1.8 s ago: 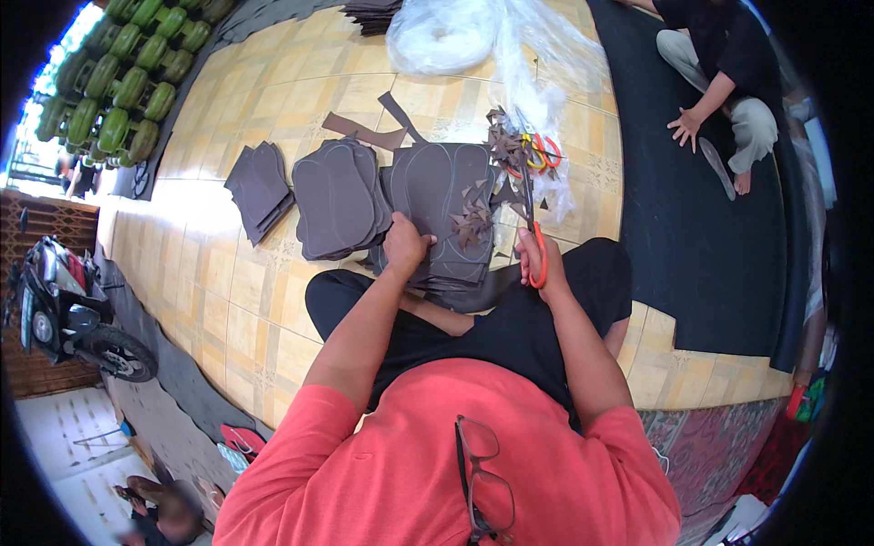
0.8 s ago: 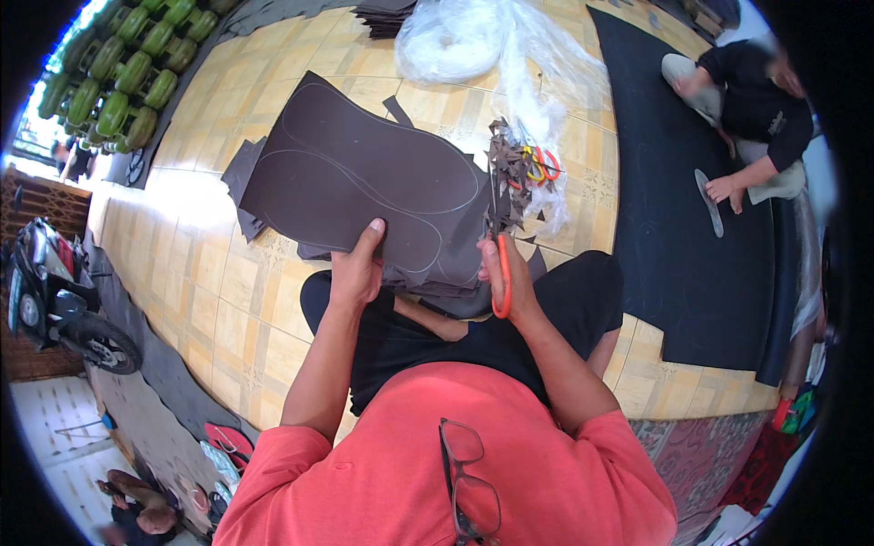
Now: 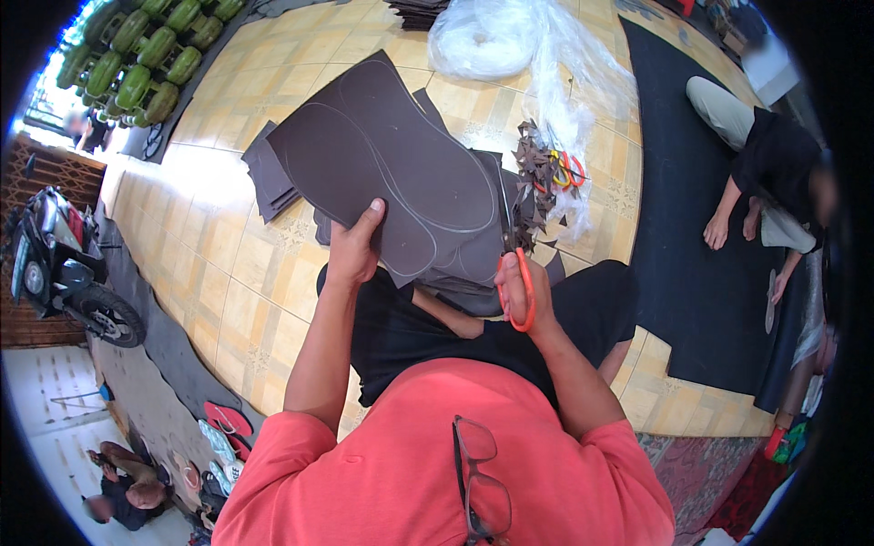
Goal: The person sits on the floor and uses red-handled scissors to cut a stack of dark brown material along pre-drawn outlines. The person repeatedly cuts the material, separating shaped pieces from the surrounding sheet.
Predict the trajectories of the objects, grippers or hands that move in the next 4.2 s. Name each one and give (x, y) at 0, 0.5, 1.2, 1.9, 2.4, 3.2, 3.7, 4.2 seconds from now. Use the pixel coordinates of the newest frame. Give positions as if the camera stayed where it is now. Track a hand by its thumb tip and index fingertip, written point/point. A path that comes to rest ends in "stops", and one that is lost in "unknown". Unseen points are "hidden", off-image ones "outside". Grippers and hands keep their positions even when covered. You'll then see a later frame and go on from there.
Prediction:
red-handled scissors: (513, 253) (526, 235) (534, 247) (538, 244) (510, 244) (508, 246) (516, 243) (519, 241)
brown sheet with sole outlines: (385, 171) (430, 244) (416, 266) (396, 214) (374, 186) (377, 181) (404, 218) (428, 263)
left hand: (380, 204)/(370, 182) (401, 262)/(394, 232) (381, 273)/(381, 239) (428, 274)/(426, 241) (404, 227)/(395, 201) (393, 225)/(384, 199) (388, 250)/(383, 222) (400, 289)/(404, 255)
right hand: (509, 256)/(503, 283) (512, 236)/(518, 245) (523, 256)/(535, 267) (509, 254)/(505, 252) (493, 250)/(500, 248) (498, 250)/(496, 262) (506, 246)/(498, 259) (503, 244)/(508, 247)

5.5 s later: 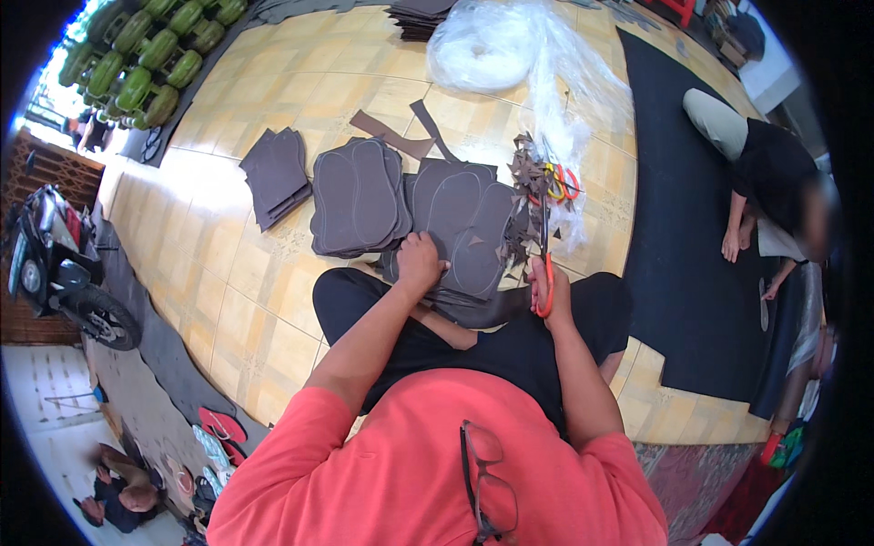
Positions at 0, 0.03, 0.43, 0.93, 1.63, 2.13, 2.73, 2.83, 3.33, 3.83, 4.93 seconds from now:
red-handled scissors: (545, 254) (546, 254) (551, 248) (522, 249) (499, 243) (501, 253) (514, 232) (515, 234) (514, 240) (534, 240) (500, 252)
brown sheet with sole outlines: (459, 227) (460, 227) (474, 191) (378, 177) (372, 185) (367, 177) (422, 249) (425, 251) (404, 257) (408, 275) (369, 193)
left hand: (446, 258)/(420, 243) (448, 258)/(420, 244) (448, 218)/(440, 207) (394, 217)/(387, 196) (385, 229)/(378, 205) (371, 222)/(362, 198) (395, 278)/(393, 241) (395, 280)/(396, 241) (369, 276)/(373, 241) (369, 283)/(380, 256) (401, 238)/(395, 212)
right hand: (535, 257)/(531, 281) (537, 256)/(532, 280) (542, 249)/(533, 273) (508, 253)/(509, 263) (491, 248)/(489, 261) (489, 259)/(496, 277) (499, 235)/(505, 235) (498, 238)/(506, 240) (501, 247)/(513, 262) (521, 252)/(513, 262) (486, 254)/(490, 253)

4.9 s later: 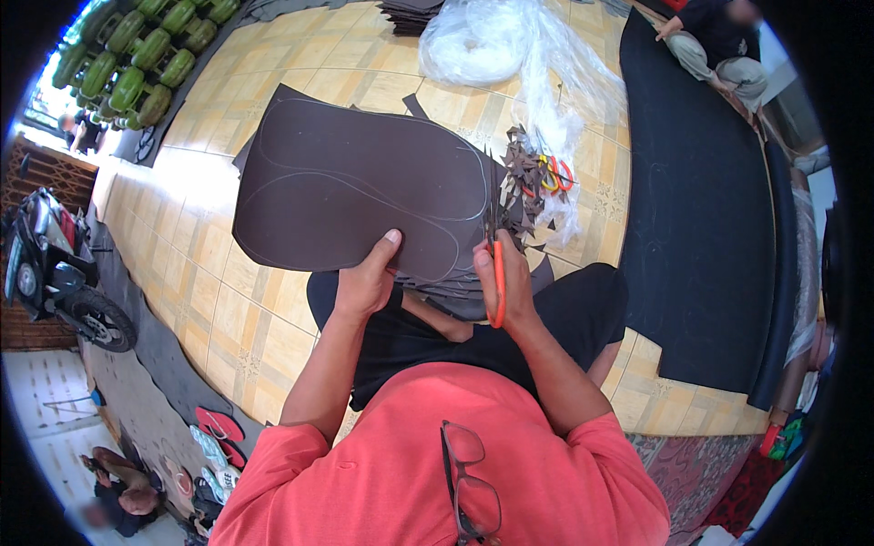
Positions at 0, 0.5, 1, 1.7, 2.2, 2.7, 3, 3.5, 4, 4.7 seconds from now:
red-handled scissors: (494, 246) (494, 240) (502, 240) (507, 245) (546, 250) (544, 250) (546, 247) (547, 246) (518, 247) (504, 239)
brown sheet with sole outlines: (362, 188) (362, 188) (391, 224) (410, 263) (368, 234) (340, 179) stops
brown sheet with sole outlines: hidden hidden hidden hidden (452, 209) (452, 209) (452, 209) (460, 152) (380, 172) (368, 172)
left hand: (394, 233)/(388, 208) (386, 233)/(376, 206) (378, 255)/(382, 232) (381, 287)/(391, 257) (351, 252)/(355, 228) (391, 221)/(381, 214) (427, 253)/(405, 235) (432, 196)/(423, 182) (390, 210)/(383, 195) (376, 217)/(370, 196)
right hand: (481, 248)/(484, 248) (485, 245)/(480, 254) (491, 243)/(486, 250) (493, 249)/(504, 262) (539, 253)/(531, 277) (535, 252)/(532, 275) (538, 250)/(532, 273) (535, 249)/(531, 272) (505, 252)/(506, 264) (493, 245)/(497, 260)

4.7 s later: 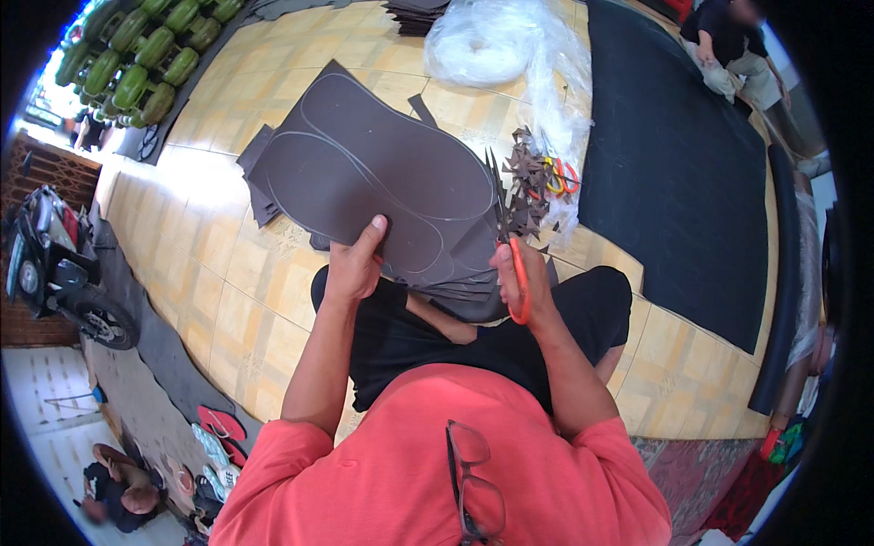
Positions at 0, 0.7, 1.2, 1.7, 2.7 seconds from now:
red-handled scissors: (509, 242) (518, 231) (521, 247) (533, 260) (504, 248)
brown sheet with sole outlines: (376, 175) (425, 251) (396, 252) (411, 270) (370, 183)
left hand: (382, 218)/(376, 197) (397, 271)/(392, 233) (361, 266)/(366, 231) (371, 277)/(376, 247) (400, 233)/(390, 202)
right hand: (499, 248)/(502, 263) (502, 235)/(506, 238) (511, 257)/(523, 269) (526, 272)/(528, 284) (488, 254)/(492, 249)

